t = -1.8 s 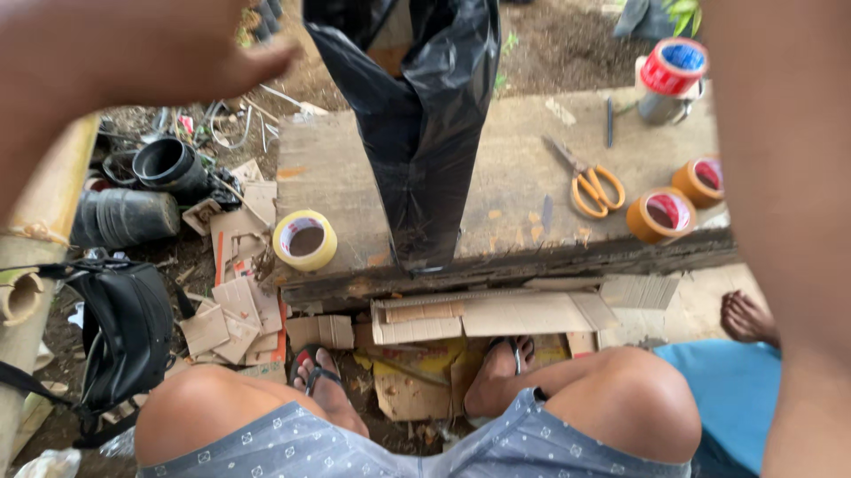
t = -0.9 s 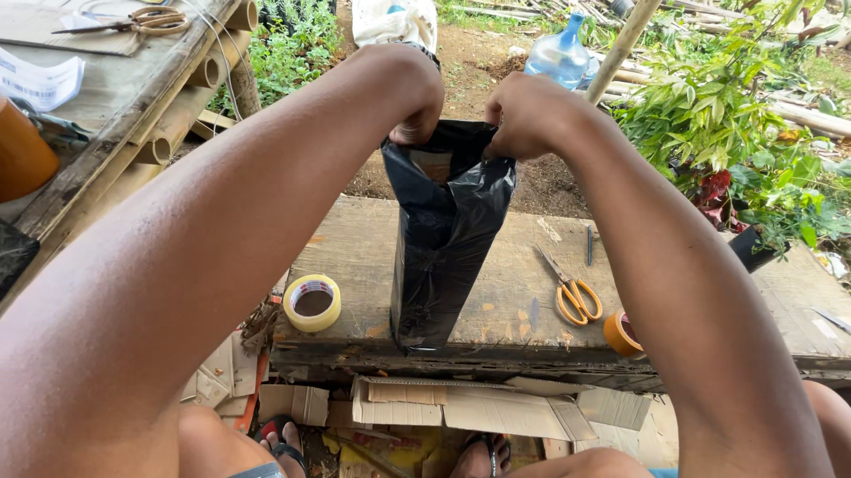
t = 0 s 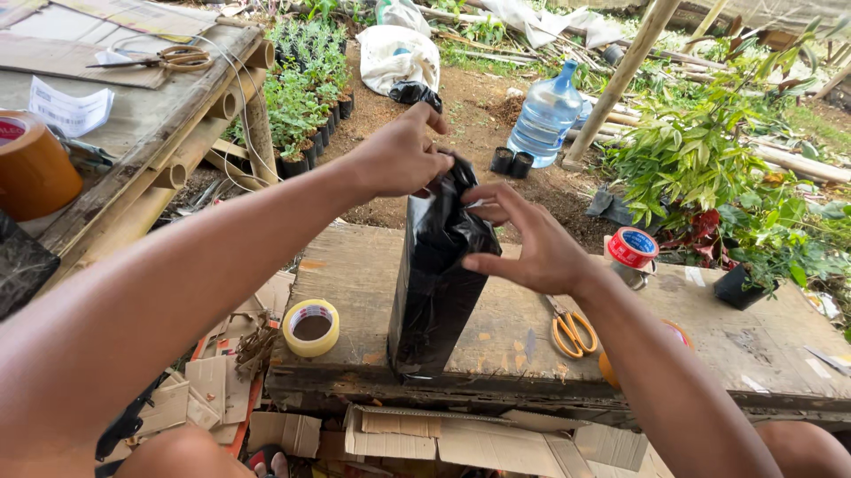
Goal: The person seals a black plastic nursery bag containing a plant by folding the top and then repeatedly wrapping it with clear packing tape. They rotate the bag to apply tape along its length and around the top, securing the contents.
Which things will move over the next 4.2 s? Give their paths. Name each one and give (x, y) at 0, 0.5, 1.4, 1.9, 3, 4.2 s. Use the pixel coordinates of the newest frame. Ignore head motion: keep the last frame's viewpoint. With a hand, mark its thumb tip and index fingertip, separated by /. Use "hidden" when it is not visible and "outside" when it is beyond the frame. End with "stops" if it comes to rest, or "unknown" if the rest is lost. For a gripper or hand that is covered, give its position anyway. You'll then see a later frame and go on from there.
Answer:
left hand: (449, 165)/(443, 140) (462, 265)/(456, 232) (446, 252)/(431, 203) (450, 232)/(448, 223) (462, 235)/(437, 182) (478, 251)/(467, 209)
right hand: (471, 263)/(470, 201) (480, 256)/(475, 218) (475, 271)/(473, 234) (469, 250)/(484, 228) (466, 226)/(456, 195) (484, 227)/(469, 183)

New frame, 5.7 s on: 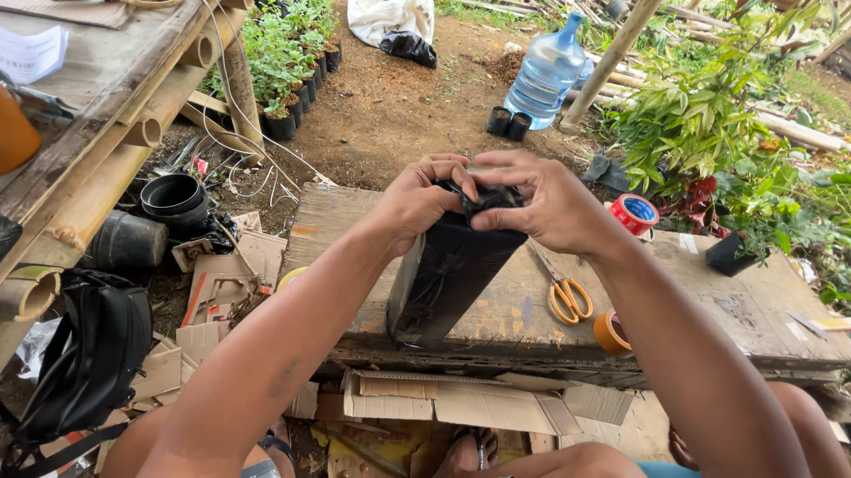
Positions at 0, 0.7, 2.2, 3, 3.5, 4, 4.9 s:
long box in black plastic bag: (449, 266) (440, 263) (461, 252) (458, 276) (439, 258) stops
roll of clear packing tape: (298, 283) (298, 283) (332, 367) (507, 140) (512, 144) (514, 148) (488, 152)
left hand: (468, 211)/(466, 198) (453, 187)/(473, 143) (486, 191)/(507, 170) (493, 240)/(503, 220) (492, 119)/(466, 96) (530, 131)/(515, 98) (490, 90)/(486, 64)
right hand: (477, 223)/(470, 179) (467, 239)/(474, 204) (350, 363)/(368, 334) (488, 153)/(514, 127) (495, 158)/(520, 136) (490, 162)/(518, 136) (471, 164)/(491, 154)

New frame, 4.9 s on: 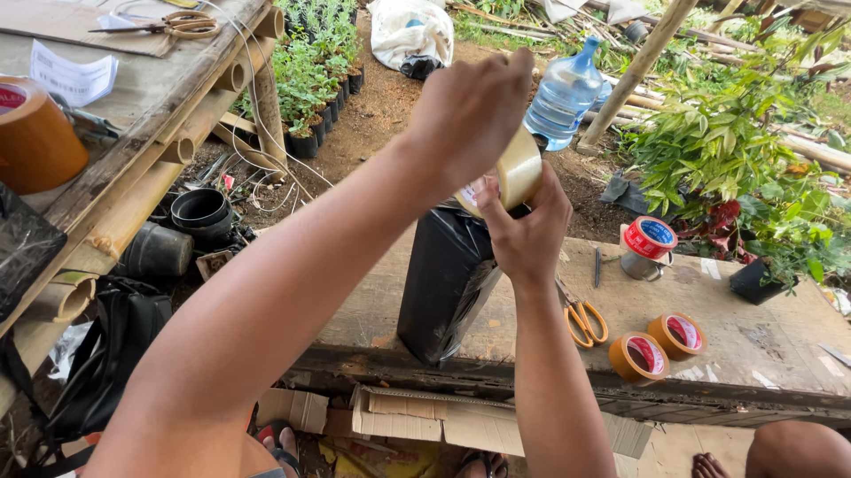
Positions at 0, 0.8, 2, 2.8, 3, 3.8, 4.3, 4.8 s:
long box in black plastic bag: (448, 272) (448, 272) (448, 272) (461, 272) (461, 280) (465, 274) (434, 255) (384, 252)
roll of clear packing tape: (499, 173) (471, 181) (482, 182) (501, 169) (510, 175) (546, 298) (488, 258) (434, 248)
left hand: (502, 113)/(498, 89) (436, 163)/(434, 165) (426, 201)/(423, 186) (510, 232)/(476, 178) (511, 238)/(472, 178) (506, 246)/(491, 186) (451, 233)/(479, 175) (362, 232)/(422, 203)
right hand: (482, 183)/(502, 174) (475, 192)/(495, 177) (549, 188)/(512, 186) (533, 135)/(503, 151) (533, 126)/(507, 156) (574, 267)/(551, 279) (499, 232)/(478, 243) (489, 202)/(444, 218)

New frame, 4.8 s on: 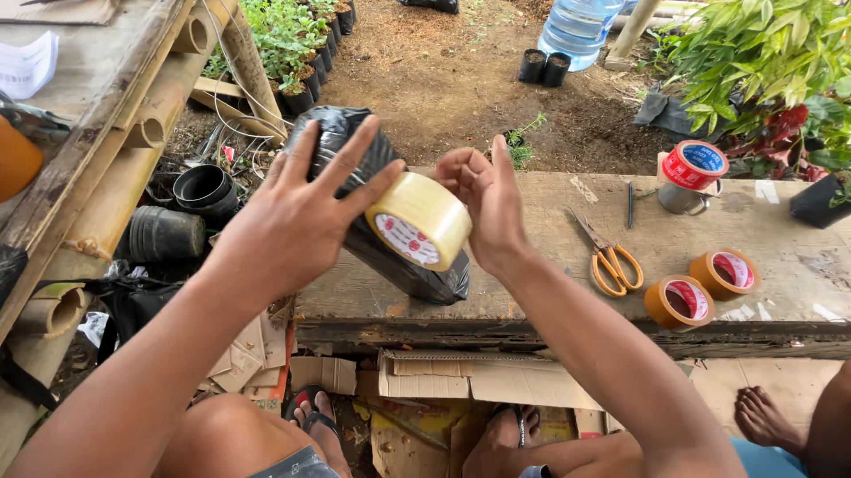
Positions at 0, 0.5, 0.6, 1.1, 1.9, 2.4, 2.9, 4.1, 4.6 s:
long box in black plastic bag: (379, 219) (318, 244) (317, 244) (414, 251) (418, 259) (416, 262) (419, 271) (421, 263) (424, 262)
roll of clear packing tape: (418, 220) (276, 206) (261, 209) (333, 216) (336, 240) (362, 241) (381, 247) (550, 299) (546, 304)
left hand: (335, 209)/(400, 166) (223, 224)/(240, 168) (218, 237)/(224, 178) (331, 269)/(313, 196) (328, 273)/(317, 218) (317, 224)/(323, 222) (323, 220)/(320, 221) (327, 219)/(323, 217) (328, 220)/(322, 207)
right hand: (487, 151)/(438, 176) (429, 223)/(414, 224) (435, 227)/(417, 223) (531, 231)/(503, 239) (351, 280)/(363, 213) (368, 271)/(373, 242) (383, 274)/(398, 245) (552, 286)/(560, 299) (554, 288)/(557, 298)

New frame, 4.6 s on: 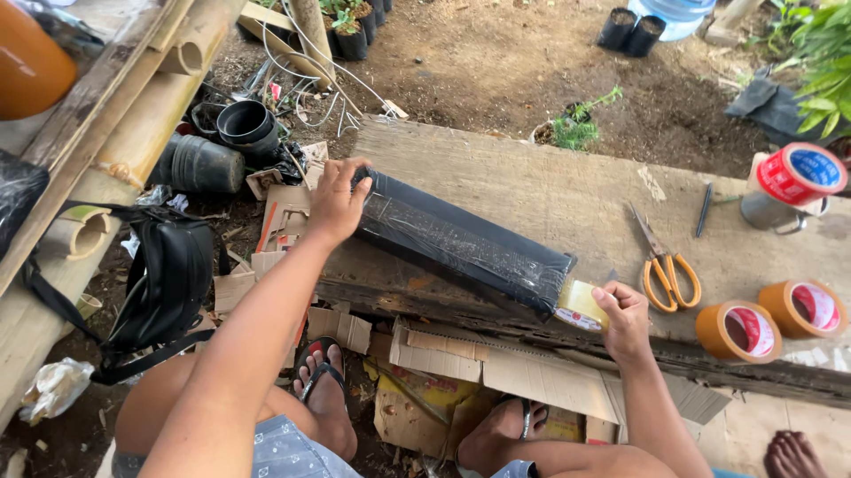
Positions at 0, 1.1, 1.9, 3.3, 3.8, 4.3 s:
long box in black plastic bag: (461, 240) (452, 236) (533, 260) (533, 200) (526, 198) (533, 250)
roll of clear packing tape: (585, 307) (583, 316) (595, 122) (583, 18) (574, 14) (575, 96)
left hand: (369, 182)/(366, 168) (530, 312)/(588, 315) (548, 264)/(480, 60) (557, 108)/(531, 6) (550, 109)/(526, 9) (556, 181)/(503, 62)
right hand: (598, 291)/(599, 302) (595, 297)/(596, 311) (694, 45)/(615, 57) (508, 267)/(480, 245) (496, 396)/(476, 361) (644, 41)/(596, 48)

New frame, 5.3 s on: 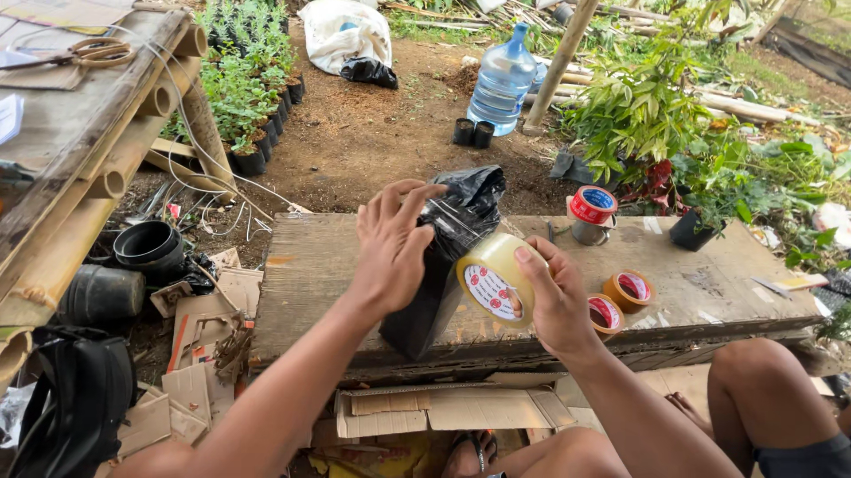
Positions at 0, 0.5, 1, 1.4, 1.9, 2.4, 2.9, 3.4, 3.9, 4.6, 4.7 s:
long box in black plastic bag: (439, 266) (429, 254) (431, 252) (415, 245) (366, 245) (374, 286) (370, 298) (376, 307) (380, 305) (386, 308) (387, 307)
roll of clear packing tape: (501, 278) (491, 267) (484, 290) (462, 289) (391, 269) (307, 240) (300, 270) (301, 268) (317, 274) (322, 274) (343, 276)
left hand: (432, 234)/(442, 184) (443, 238)/(424, 177) (435, 270)/(457, 215) (412, 274)/(453, 232) (338, 284)/(360, 217) (300, 292)/(288, 227) (293, 314)/(287, 272) (290, 324)/(285, 269) (293, 262)/(297, 263) stops
right hand: (525, 254)/(513, 267) (516, 231)/(501, 250) (506, 261)/(498, 279) (475, 257)/(467, 277) (452, 284)/(442, 300) (467, 277)/(484, 311) (442, 286)/(482, 304) (313, 286)/(327, 256) (333, 304)/(328, 275) (346, 306)/(343, 275) (362, 307)/(360, 277)

